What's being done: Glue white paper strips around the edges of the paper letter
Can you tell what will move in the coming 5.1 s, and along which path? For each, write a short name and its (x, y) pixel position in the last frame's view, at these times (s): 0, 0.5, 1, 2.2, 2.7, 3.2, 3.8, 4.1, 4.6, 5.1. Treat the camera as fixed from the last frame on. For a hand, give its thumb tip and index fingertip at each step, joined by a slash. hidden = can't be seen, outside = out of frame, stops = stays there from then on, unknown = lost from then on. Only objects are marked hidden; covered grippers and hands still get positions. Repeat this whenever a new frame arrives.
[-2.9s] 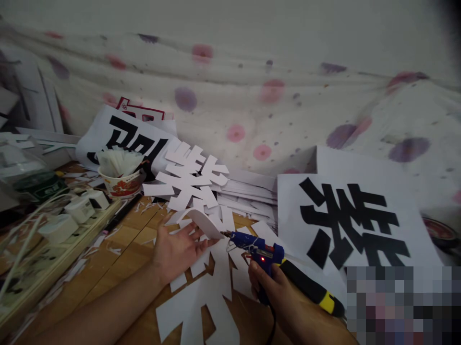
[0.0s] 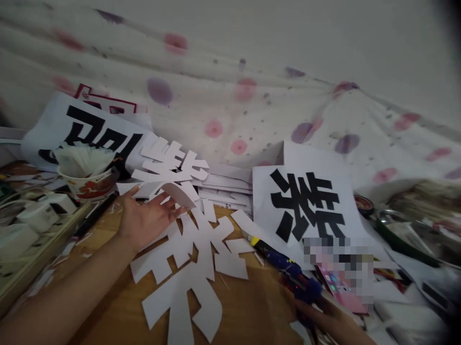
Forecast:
blue hot glue gun: (299, 280) (290, 259) (296, 269) (297, 274) stops
curved white paper strip: hidden (180, 202) hidden (228, 267) (216, 283) stops
right hand: (293, 296)/(287, 287) (288, 271)/(280, 267) (293, 283)/(289, 279) (236, 292)/(220, 271) (225, 320)/(225, 318) (225, 315)/(223, 313) unknown

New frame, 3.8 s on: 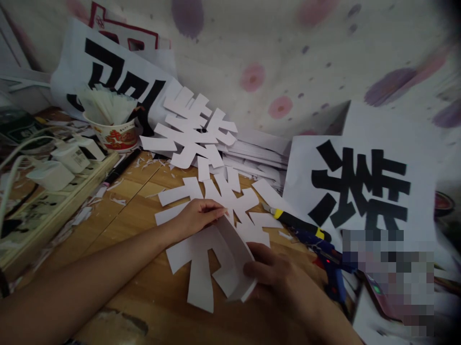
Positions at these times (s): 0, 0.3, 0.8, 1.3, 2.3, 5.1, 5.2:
left hand: (228, 210)/(228, 216) (226, 211)/(227, 216) (226, 210)/(226, 215) (226, 211)/(226, 217) (226, 212)/(225, 217) (224, 214)/(215, 225) (225, 214)/(215, 225)

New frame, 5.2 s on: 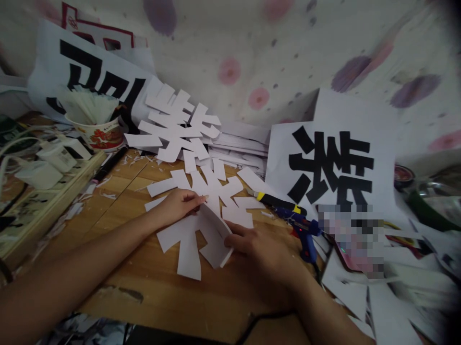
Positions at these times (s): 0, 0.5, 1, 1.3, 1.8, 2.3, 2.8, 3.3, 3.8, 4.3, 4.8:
left hand: (207, 197)/(201, 209) (208, 197)/(202, 208) (208, 197)/(202, 208) (208, 197)/(202, 208) (206, 198)/(202, 208) (203, 197)/(203, 207) (205, 196)/(204, 207) (205, 197)/(204, 206) (204, 199)/(204, 207) (204, 205)/(204, 206) (213, 240)/(206, 211)
right hand: (230, 251)/(231, 257) (236, 249)/(234, 257) (234, 246)/(232, 255) (232, 243)/(220, 241) (232, 245)/(219, 235) (225, 248)/(217, 242) (219, 246)/(216, 240) (223, 240)/(218, 238) (228, 243)/(228, 249) (228, 250)/(228, 252) (231, 243)/(228, 251)

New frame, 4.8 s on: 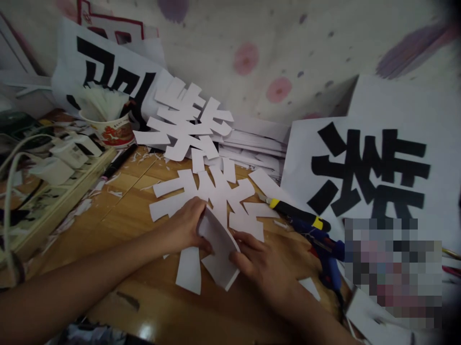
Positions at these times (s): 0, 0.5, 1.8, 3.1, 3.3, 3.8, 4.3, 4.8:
curved white paper strip: (222, 243) (221, 241) (215, 235) (182, 208) (183, 207) (183, 211) (182, 213) (182, 220)
left hand: (216, 251)/(210, 217) (214, 252)/(208, 219) (207, 245)/(207, 213) (178, 221)/(190, 199) (179, 222)/(190, 199) (177, 222)/(189, 199) (178, 223)/(189, 199) (163, 256)/(190, 195)
right hand: (236, 258)/(233, 265) (237, 259)/(233, 267) (227, 260)/(218, 257) (170, 254)/(181, 240) (165, 259)/(181, 239) (170, 252)/(182, 241) (170, 250)/(180, 239) (171, 248)/(180, 242)

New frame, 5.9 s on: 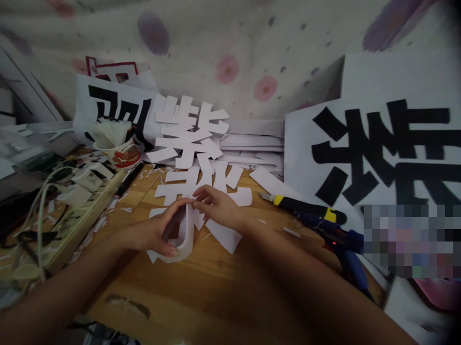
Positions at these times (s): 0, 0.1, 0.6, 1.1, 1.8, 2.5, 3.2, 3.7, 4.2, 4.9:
left hand: (177, 254)/(191, 200) (176, 255)/(191, 200) (174, 256)/(191, 201) (174, 258)/(189, 202) (175, 258)/(191, 200) (175, 255)/(192, 199) (177, 258)/(194, 200) (176, 257)/(192, 200) (176, 259)/(193, 200) (175, 266)/(195, 202)
right hand: (194, 203)/(193, 198) (194, 206)/(192, 200) (204, 206)/(195, 202) (208, 203)/(198, 197) (208, 204)/(197, 200) (206, 205)/(197, 198) (197, 205)/(190, 201) (202, 201)/(197, 197) (212, 210)/(206, 207) (203, 228)/(192, 216)

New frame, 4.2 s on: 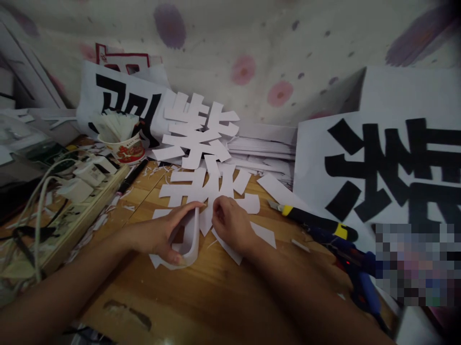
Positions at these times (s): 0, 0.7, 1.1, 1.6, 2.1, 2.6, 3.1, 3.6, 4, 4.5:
right hand: (219, 215)/(213, 212) (208, 234)/(198, 220) (206, 244)/(192, 233) (225, 224)/(223, 220) (208, 237)/(200, 224) (210, 254)/(202, 256) (202, 297)/(191, 257) (199, 307)/(185, 268) (204, 277)/(200, 278) (203, 258)/(200, 260)

